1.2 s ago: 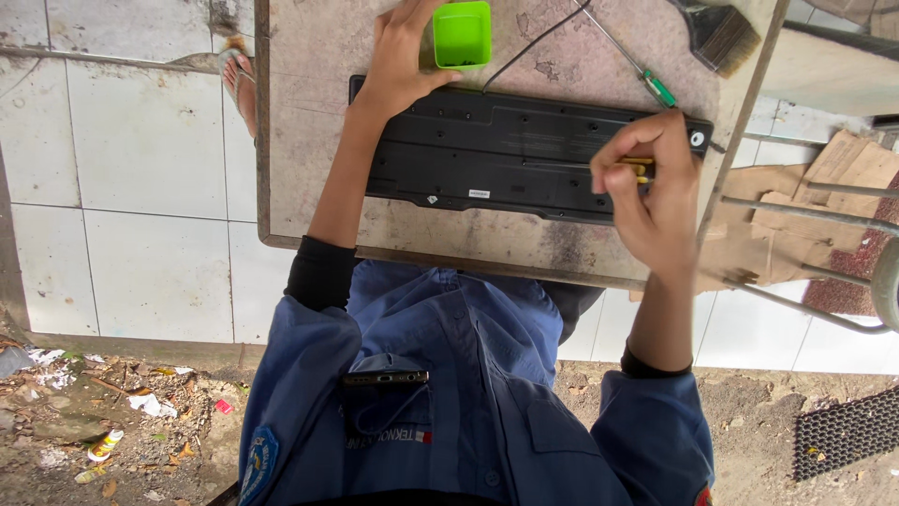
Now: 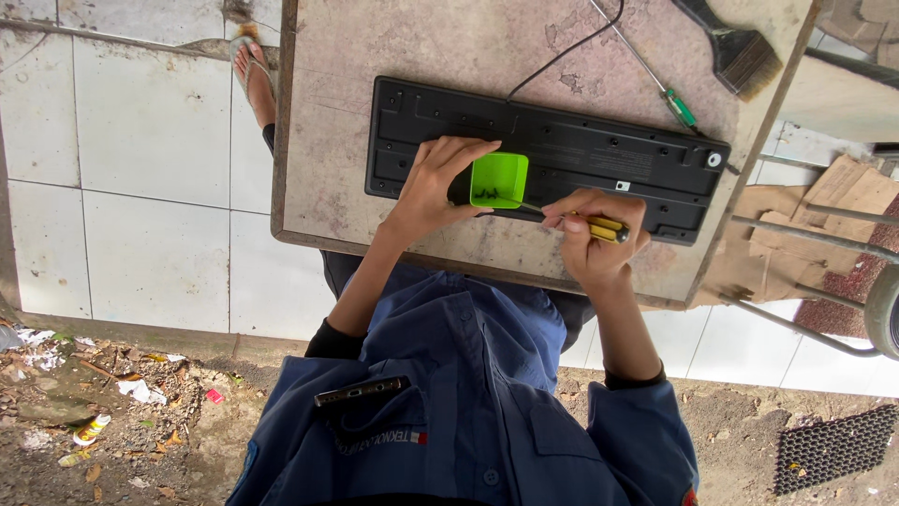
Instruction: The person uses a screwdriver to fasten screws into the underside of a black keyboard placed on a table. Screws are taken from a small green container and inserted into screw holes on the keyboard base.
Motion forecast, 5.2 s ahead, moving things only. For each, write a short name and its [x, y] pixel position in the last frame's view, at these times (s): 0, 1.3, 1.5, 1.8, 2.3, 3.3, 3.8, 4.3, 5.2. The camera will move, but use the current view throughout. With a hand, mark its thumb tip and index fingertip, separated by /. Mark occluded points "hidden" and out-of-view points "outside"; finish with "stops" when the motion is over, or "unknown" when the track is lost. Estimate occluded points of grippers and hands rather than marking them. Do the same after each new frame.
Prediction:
yellow and black handled screwdriver: [579, 222] [627, 283] [629, 286] [629, 297] [644, 330] [863, 239] [863, 208] [841, 179] [865, 175]
tiny black screw: hidden [499, 200] [500, 200] [504, 211] [530, 244] hidden hidden hidden hidden
left hand: [498, 205]/[497, 144] [501, 205]/[505, 200] [502, 204]/[508, 202] [503, 212]/[512, 205] [535, 243]/[525, 245] [635, 224]/[654, 178] [632, 225]/[647, 184] stops
right hand: [571, 214]/[583, 212] [707, 339]/[695, 317] [710, 344]/[698, 321] [703, 352]/[694, 328] [707, 389]/[698, 360] outside/[894, 232] [895, 192]/[874, 201] [841, 162]/outside [867, 190]/[878, 161]

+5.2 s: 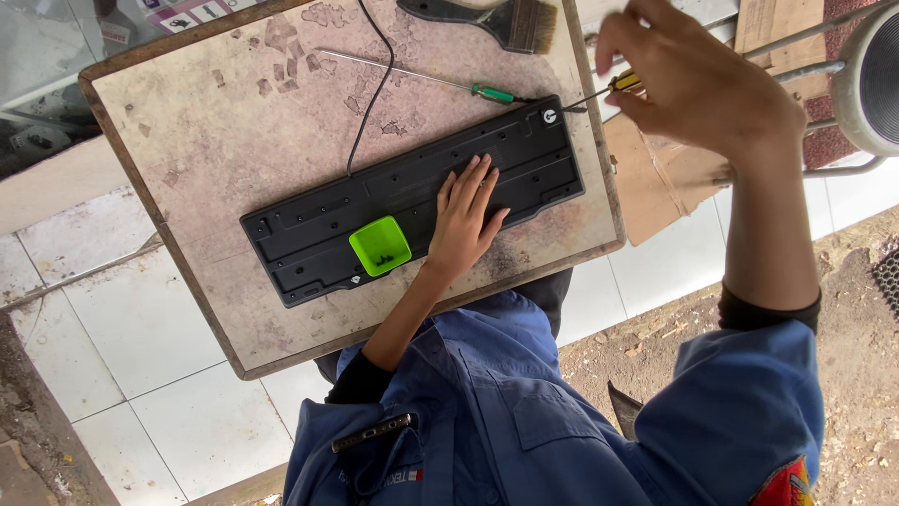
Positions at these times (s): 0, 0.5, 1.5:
yellow and black handled screwdriver: [615, 87] [589, 92] [614, 70]
right hand: [627, 97]/[614, 73] [587, 84]/[614, 72] [601, 75]/[645, 53]

